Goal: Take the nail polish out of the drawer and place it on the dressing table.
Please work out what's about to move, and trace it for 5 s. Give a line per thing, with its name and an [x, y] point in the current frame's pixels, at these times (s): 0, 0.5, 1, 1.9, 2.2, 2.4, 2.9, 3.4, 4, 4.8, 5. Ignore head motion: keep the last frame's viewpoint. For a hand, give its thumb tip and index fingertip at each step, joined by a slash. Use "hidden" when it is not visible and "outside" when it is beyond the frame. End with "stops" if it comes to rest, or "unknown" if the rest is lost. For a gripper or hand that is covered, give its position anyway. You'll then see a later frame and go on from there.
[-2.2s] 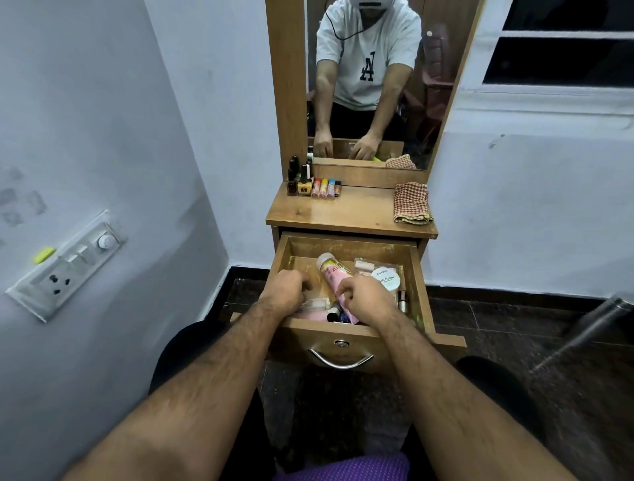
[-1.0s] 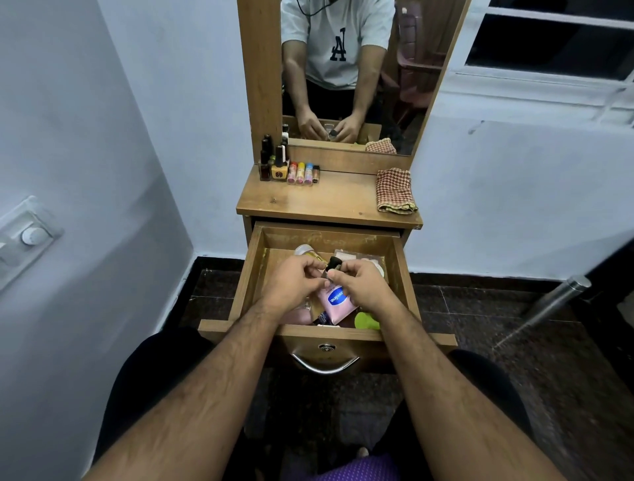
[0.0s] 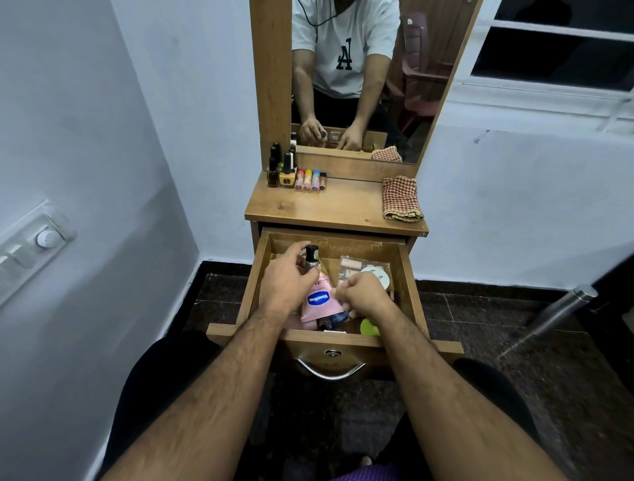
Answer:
clear nail polish bottle with black cap: [311, 258] [313, 261] [313, 262] [319, 209] [332, 181] [333, 173] stops
small blue spray bottle: [336, 319] [332, 322] [332, 322] [354, 216] [356, 174] [352, 173] [344, 170] stops
pink Vaseline tube: [318, 296] [297, 286] stops
left hand: [317, 267]/[306, 239] [319, 270]/[311, 244] [318, 272]/[311, 244] [325, 219]/[317, 203] [336, 187]/[329, 179] [336, 178]/[329, 168] [334, 175]/[328, 168] [336, 173]/[326, 168] [332, 169]/[327, 163] [360, 309]/[359, 309] [365, 307]/[359, 297]
right hand: [335, 294]/[337, 298] [347, 316]/[329, 312] [347, 316]/[337, 313] [349, 233]/[350, 224] [353, 190]/[353, 182] [351, 185]/[350, 180] [344, 178]/[343, 174] [344, 178]/[345, 175] [352, 178]/[352, 173] [398, 276]/[391, 279] [409, 271]/[404, 271]

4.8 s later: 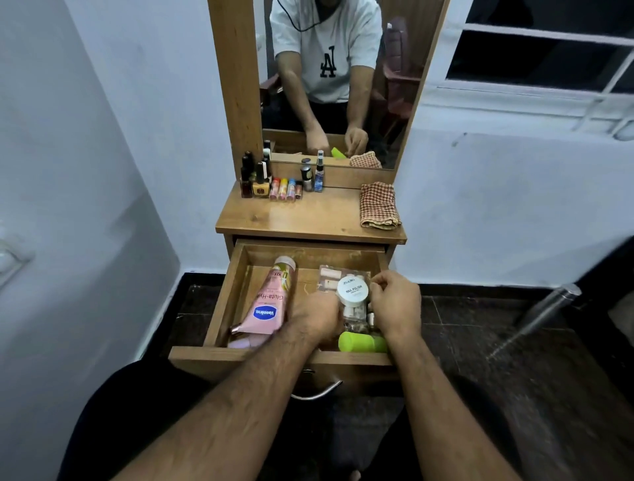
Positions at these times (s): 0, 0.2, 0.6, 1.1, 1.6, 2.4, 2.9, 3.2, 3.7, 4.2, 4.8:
glitter nail polish with black patterned cap: [355, 326] [355, 326] [353, 326] [320, 302] [320, 309] [323, 309] [319, 260] [310, 205] [308, 189] [307, 185] [308, 183]
gold nail polish with black cap: [371, 316] [371, 316] [371, 316] hidden hidden [360, 306] [345, 263] [339, 208] [321, 189] [320, 185] [317, 183]
left hand: [338, 322]/[338, 322] [343, 320]/[338, 309] [352, 326]/[348, 321] [330, 308]/[318, 301] [324, 314]/[319, 306] [329, 321]/[321, 312] [326, 268]/[318, 253] [316, 214]/[307, 205] [308, 191]/[301, 181] [305, 187]/[297, 179] [304, 186]/[297, 181]
right hand: [375, 287]/[369, 289] [386, 281]/[382, 280] [389, 283]/[383, 284] [377, 302]/[368, 298] [373, 302]/[367, 289] [360, 315]/[363, 295] [339, 272]/[347, 251] [331, 215]/[340, 198] [321, 194]/[324, 184] [321, 193]/[325, 189] [319, 188]/[324, 191]

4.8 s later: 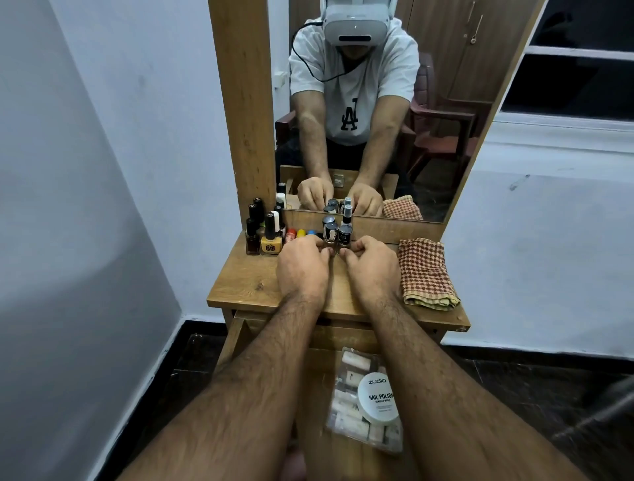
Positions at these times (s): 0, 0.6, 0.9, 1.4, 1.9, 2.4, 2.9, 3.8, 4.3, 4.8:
neon green cylindrical container: outside outside outside outside outside outside outside [361, 413] [309, 412] [295, 410]
left hand: [326, 242]/[317, 234] [326, 244]/[320, 240] [326, 244]/[323, 241] [328, 245]/[324, 244] [331, 310]/[327, 303] [316, 465]/[321, 461] [314, 469]/[320, 469] [341, 473]/[326, 463] [306, 421]/[299, 395] [288, 399]/[291, 403]
right hand: [346, 244]/[351, 248] [346, 246]/[349, 250] [346, 246]/[350, 248] [350, 252]/[351, 249] [377, 294]/[376, 282] [403, 442]/[399, 427] outside/[370, 475] [388, 390]/[386, 408] [326, 432]/[318, 434] outside

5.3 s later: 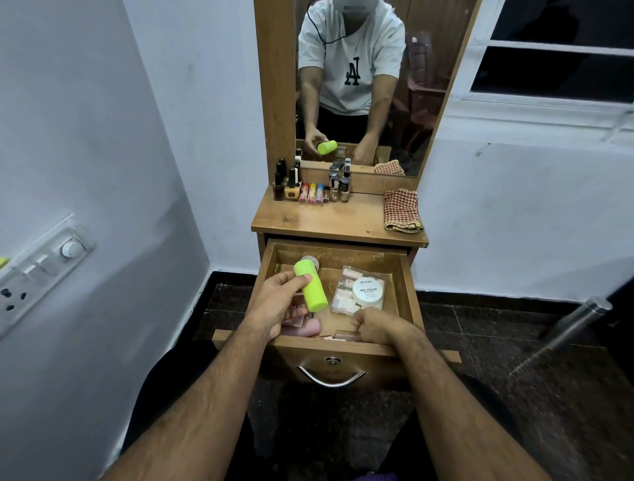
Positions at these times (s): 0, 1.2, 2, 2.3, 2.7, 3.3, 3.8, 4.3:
neon green cylindrical container: [311, 285] [309, 279] [327, 236] [329, 205] [356, 191] [370, 179] stops
flat pink perfume bottle with metallic cap: [347, 336] [362, 286] [366, 262] [362, 219] [374, 200] [379, 190] stops
left hand: [309, 275]/[307, 276] [316, 283]/[303, 267] [333, 245]/[319, 224] [338, 213]/[323, 189] [361, 198]/[351, 176] [370, 182]/[365, 167] [369, 181]/[362, 159] [370, 187]/[362, 159]
right hand: [353, 336]/[353, 334] [362, 298]/[366, 274] [362, 270]/[385, 224] [361, 224]/[366, 210] [375, 205]/[378, 195] [382, 194]/[386, 184] [379, 191]/[383, 180] [383, 188]/[387, 179]

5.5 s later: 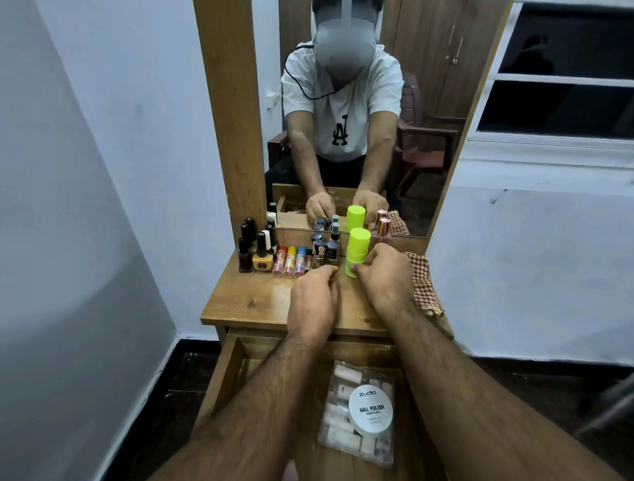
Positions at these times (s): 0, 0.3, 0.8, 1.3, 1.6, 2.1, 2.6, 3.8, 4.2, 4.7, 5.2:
pink Vaseline tube: [266, 428] [266, 428] [266, 428] [266, 428] [269, 406] [291, 405] [286, 409] [287, 454] stops
slim clear perfume bottle with pink cap: hidden hidden hidden hidden [278, 454] [290, 460] [281, 477] [282, 425] [262, 398] [248, 391] [228, 383]
left hand: [331, 275]/[336, 264] [333, 276]/[338, 261] [339, 282]/[338, 268] [291, 423]/[294, 411] [275, 450]/[249, 420] [282, 459]/[275, 421] [265, 415]/[266, 398] [261, 395]/[256, 377] [276, 411]/[263, 390] [265, 397]/[246, 380] [246, 387]/[226, 376]
right hand: [351, 263]/[367, 263] [349, 256]/[361, 259] [354, 264]/[359, 268] [334, 438]/[337, 444] outside/[298, 478] outside/[289, 433] outside/[302, 462] [302, 440]/[299, 443] [297, 445]/[293, 433] outside outside

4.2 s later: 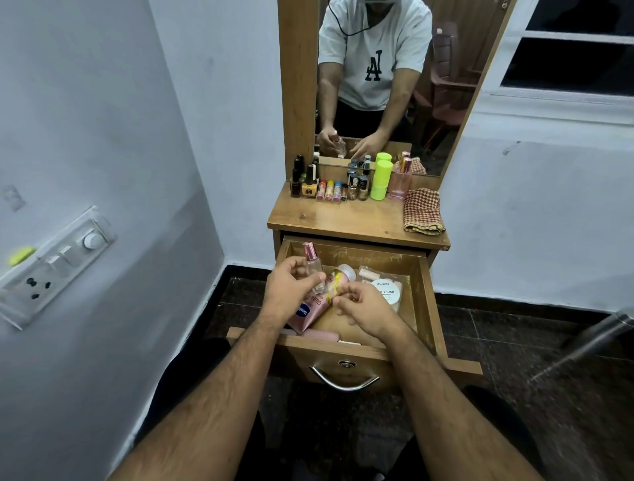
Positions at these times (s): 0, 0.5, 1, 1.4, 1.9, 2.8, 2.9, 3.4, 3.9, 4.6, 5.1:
slim clear perfume bottle with pink cap: [314, 268] [305, 264] [294, 256] [302, 259] [339, 227] [385, 189] stops
pink bottle with white cap: [318, 335] [316, 335] [319, 320] [341, 278] [379, 238] [402, 187] stops
left hand: [323, 276]/[314, 266] [316, 269]/[302, 259] [304, 260]/[291, 254] [312, 265]/[298, 254] [347, 238]/[335, 220] [385, 197]/[377, 180] [383, 197]/[377, 181] [379, 197]/[375, 191] [373, 204]/[370, 194] [350, 288]/[356, 281] [348, 289]/[342, 289]
right hand: [334, 302]/[332, 295] [332, 338]/[323, 341] [332, 344]/[327, 327] [341, 301]/[342, 281] [370, 259]/[380, 243] [395, 204]/[405, 190] [395, 204]/[406, 190] [395, 204]/[406, 190] [411, 190]/[416, 186] [371, 293]/[386, 277] [377, 303]/[389, 279]

